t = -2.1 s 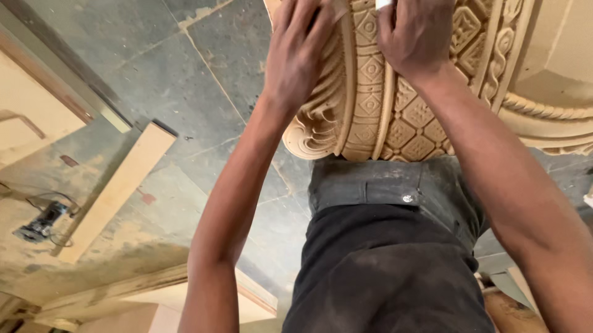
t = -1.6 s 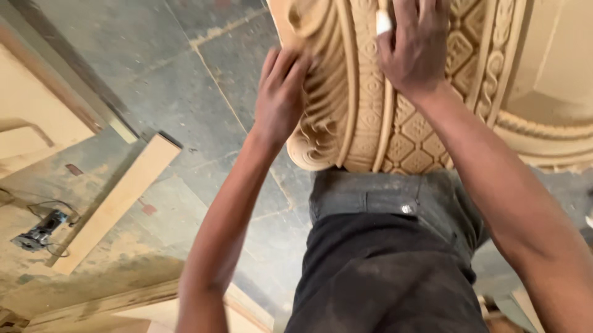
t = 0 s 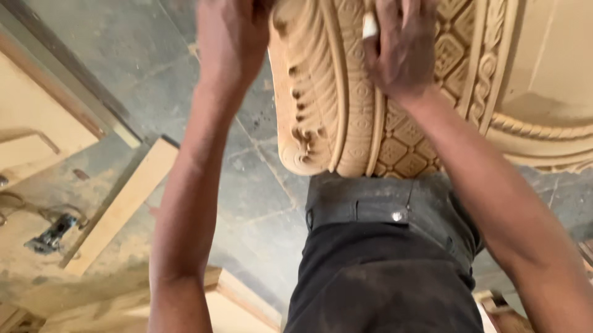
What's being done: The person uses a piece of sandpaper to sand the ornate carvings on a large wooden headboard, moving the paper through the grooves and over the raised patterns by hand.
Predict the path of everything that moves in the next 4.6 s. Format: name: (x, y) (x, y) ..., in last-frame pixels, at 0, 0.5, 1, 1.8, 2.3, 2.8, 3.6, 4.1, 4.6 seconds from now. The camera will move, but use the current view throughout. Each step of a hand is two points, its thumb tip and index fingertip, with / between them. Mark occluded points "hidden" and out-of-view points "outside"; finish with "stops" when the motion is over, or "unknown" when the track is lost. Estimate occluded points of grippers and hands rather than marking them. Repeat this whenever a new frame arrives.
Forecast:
small folded piece of sandpaper: hidden hidden hidden (333, 26) (300, 3) outside hidden hidden hidden
left hand: outside/(262, 2) (281, 3)/outside outside (290, 65)/(290, 68) (282, 37)/(287, 44) (278, 35)/(277, 47) (273, 38)/(277, 48) stops
right hand: (376, 28)/outside (375, 31)/outside (376, 32)/outside (353, 27)/(338, 26) outside outside outside unknown

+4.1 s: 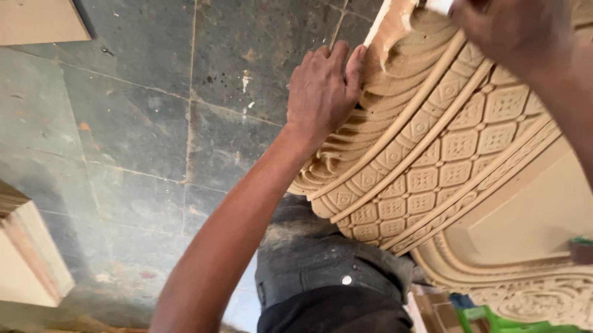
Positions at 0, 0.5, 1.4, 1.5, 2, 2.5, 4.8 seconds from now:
left hand: (361, 52)/(344, 60) (360, 53)/(342, 60) (354, 56)/(341, 63) (355, 55)/(342, 63) (357, 54)/(340, 65) (351, 59)/(345, 62) (351, 53)/(338, 59)

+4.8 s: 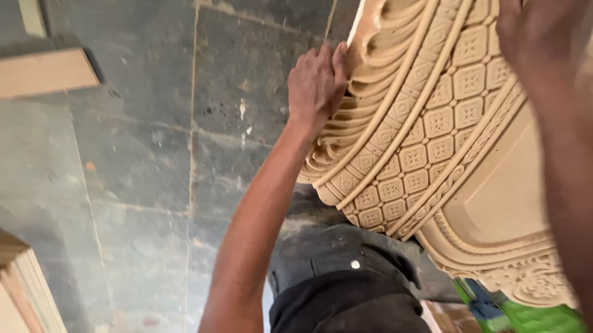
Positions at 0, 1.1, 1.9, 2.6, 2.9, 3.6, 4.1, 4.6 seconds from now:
small folded piece of sandpaper: hidden (427, 152) (352, 163) (351, 155) (351, 152) (366, 145) (376, 161) (360, 140)
left hand: (342, 50)/(331, 60) (310, 189)/(320, 161) (314, 104)/(311, 82) (313, 102)/(309, 80) (312, 102)/(308, 80) (313, 86)/(308, 91) (312, 90)/(305, 94) (308, 90)/(304, 96)

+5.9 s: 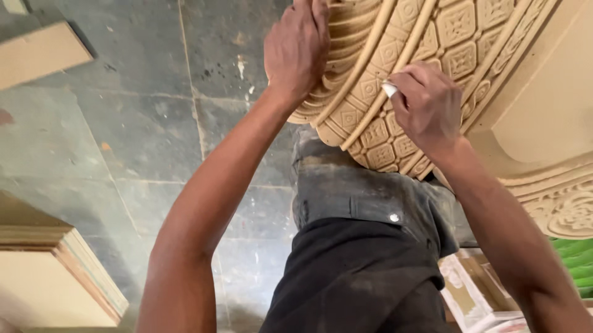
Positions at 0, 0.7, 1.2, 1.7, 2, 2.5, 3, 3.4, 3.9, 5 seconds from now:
small folded piece of sandpaper: (390, 85) (388, 76) (406, 60) (409, 66) (401, 48) (404, 55) (437, 39) (416, 81) (428, 59) (416, 87)
left hand: (317, 11)/(310, 15) (318, 15)/(310, 18) (325, 22)/(322, 11) (329, 14)/outside (334, 13)/outside (330, 9)/outside outside (360, 69)/(365, 27) (377, 104)/(385, 58) (377, 80)/(393, 41)
right hand: (390, 80)/(394, 78) (389, 74)/(391, 73) (409, 58)/(410, 58) (416, 62)/(416, 62) (409, 48)/(410, 49) (412, 55)/(412, 55) (435, 43)/(441, 41) (416, 83)/(426, 77) (428, 61)/(437, 54) (419, 89)/(426, 79)

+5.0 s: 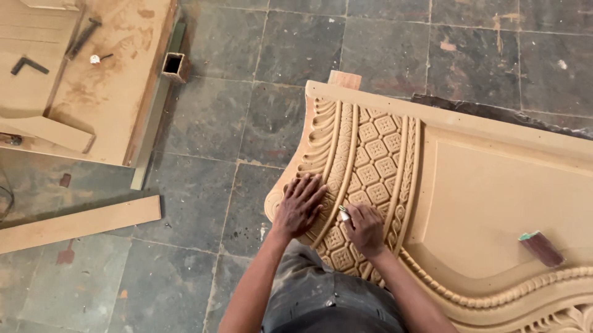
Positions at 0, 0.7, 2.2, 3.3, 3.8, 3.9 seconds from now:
small folded piece of sandpaper: (344, 211) (345, 205) (344, 197) (352, 193) (350, 189) (348, 187)
left hand: (320, 206)/(324, 185) (317, 204)/(324, 184) (314, 200)/(318, 183) (280, 84)/(281, 61) (297, 153)/(295, 135) (309, 168)/(304, 147)
right hand: (346, 212)/(348, 206) (346, 208)/(349, 201) (345, 200)/(347, 194) (350, 198)/(355, 194) (349, 190)/(355, 183) (348, 191)/(351, 185)

